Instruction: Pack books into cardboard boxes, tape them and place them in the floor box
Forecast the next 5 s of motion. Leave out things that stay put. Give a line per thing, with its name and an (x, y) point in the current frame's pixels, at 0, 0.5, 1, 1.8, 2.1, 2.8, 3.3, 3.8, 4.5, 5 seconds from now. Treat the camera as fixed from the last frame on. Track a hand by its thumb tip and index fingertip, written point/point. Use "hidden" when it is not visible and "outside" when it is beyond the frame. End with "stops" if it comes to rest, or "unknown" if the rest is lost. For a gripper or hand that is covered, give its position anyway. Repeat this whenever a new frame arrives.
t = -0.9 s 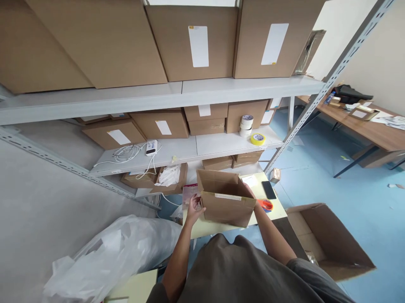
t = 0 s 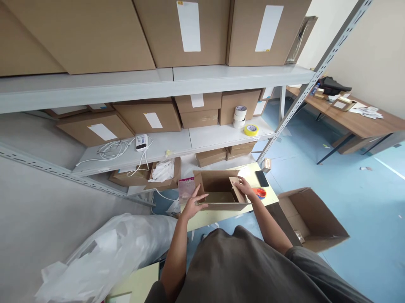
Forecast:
left hand: (207, 204)/(206, 195) (203, 200)/(197, 189) (207, 194)/(196, 175) (201, 185)/(198, 183) (201, 185)/(198, 183) (206, 182)/(200, 180) (204, 183)/(195, 184) (205, 183)/(198, 182) (206, 187)/(202, 184) (205, 189)/(201, 186)
right hand: (234, 182)/(236, 177) (241, 184)/(238, 181) (237, 199)/(241, 186) (235, 191)/(236, 185) (235, 191)/(236, 185) (268, 173)/(271, 172) (262, 175)/(264, 173) (263, 170)/(266, 169) (242, 181)/(238, 182) (240, 185)/(238, 187)

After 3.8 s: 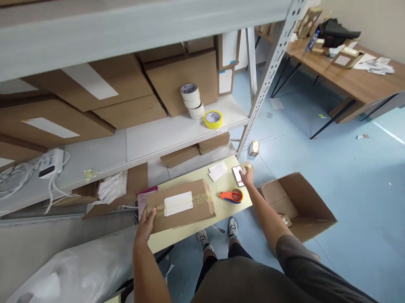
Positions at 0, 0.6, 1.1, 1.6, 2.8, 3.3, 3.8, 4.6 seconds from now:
small cardboard box with white labels: (180, 205) (182, 214) (183, 216) (187, 213) (194, 209) (195, 213) (192, 215) hidden
orange and blue tape dispenser: (232, 196) (232, 196) (232, 196) (232, 196) (237, 193) (204, 206) (201, 206) (199, 209)
left hand: (154, 207)/(151, 203) (154, 215)/(153, 207) (156, 215)/(155, 208) (162, 214)/(159, 207) (167, 211)/(161, 207) (171, 211)/(166, 206) (172, 213)/(157, 210) unknown
right hand: (240, 170)/(244, 167) (200, 202)/(201, 199) (198, 208)/(201, 205) unknown

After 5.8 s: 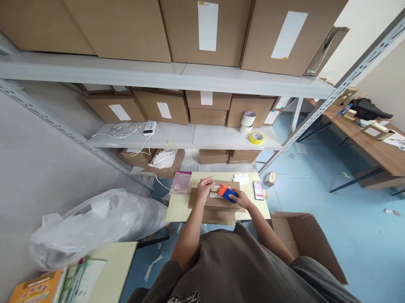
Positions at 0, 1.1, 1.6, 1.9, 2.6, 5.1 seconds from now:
small cardboard box with white labels: (217, 201) (216, 200) (215, 200) (216, 199) (222, 197) (213, 182)
orange and blue tape dispenser: (227, 194) (224, 191) (224, 190) (222, 191) (255, 193) (258, 207)
left hand: (214, 183)/(212, 177) (194, 190)/(192, 189) (199, 191)/(198, 190) (205, 188)/(204, 190) (204, 187)/(203, 190) (193, 178)/(194, 177)
right hand: (229, 194)/(228, 193) (222, 188)/(229, 192) (222, 189)/(228, 192) (219, 190)/(227, 191) (253, 192)/(260, 193) (236, 181)/(234, 184)

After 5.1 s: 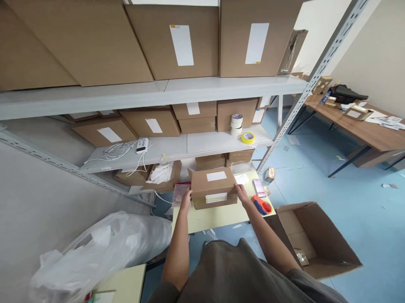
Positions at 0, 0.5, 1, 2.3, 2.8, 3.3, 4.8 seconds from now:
small cardboard box with white labels: (213, 187) (212, 192) (215, 187) (214, 195) (215, 189) (217, 189) (224, 194)
right hand: (235, 183)/(234, 185) (228, 197)/(230, 193) (233, 203)/(234, 193) (228, 196)/(234, 186) (232, 203)/(232, 188) (226, 183)/(222, 174) unknown

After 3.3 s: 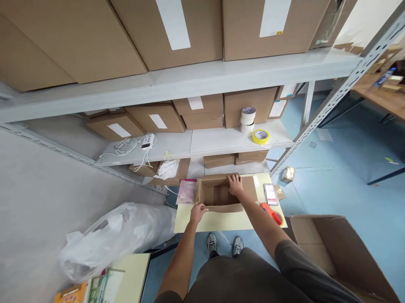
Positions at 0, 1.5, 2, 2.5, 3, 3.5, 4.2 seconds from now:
small cardboard box with white labels: (220, 194) (227, 199) (227, 199) (227, 199) (227, 199) (227, 199) (225, 195)
pink book: (187, 191) (192, 193) (186, 194) (185, 183) (225, 184) (223, 191) (222, 189)
left hand: (207, 210)/(206, 209) (181, 199)/(182, 196) (169, 201)/(171, 198) (168, 195)/(170, 188) (220, 196)/(216, 189) (215, 198)/(215, 202) (211, 200)/(208, 191)

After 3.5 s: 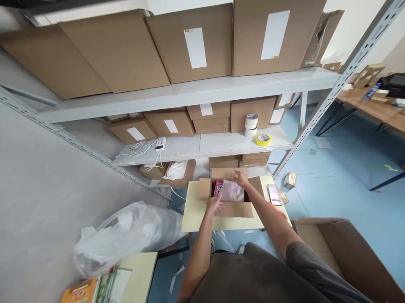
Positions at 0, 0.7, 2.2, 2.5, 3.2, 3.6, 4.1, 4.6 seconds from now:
small cardboard box with white labels: (231, 195) (231, 192) (223, 186) (220, 192) (220, 192) (227, 196) (230, 196) (232, 196)
orange and blue tape dispenser: (282, 215) (282, 215) (282, 215) (282, 215) (282, 215) (270, 206) (268, 208) (270, 202)
left hand: (222, 193)/(222, 198) (219, 196)/(215, 188) unknown
right hand: (234, 177)/(232, 171) (255, 187)/(260, 178) (240, 197)/(243, 189) (236, 199)/(243, 188) (235, 198)/(238, 188) (269, 201)/(271, 191) (270, 214)/(272, 212) (271, 208)/(269, 206)

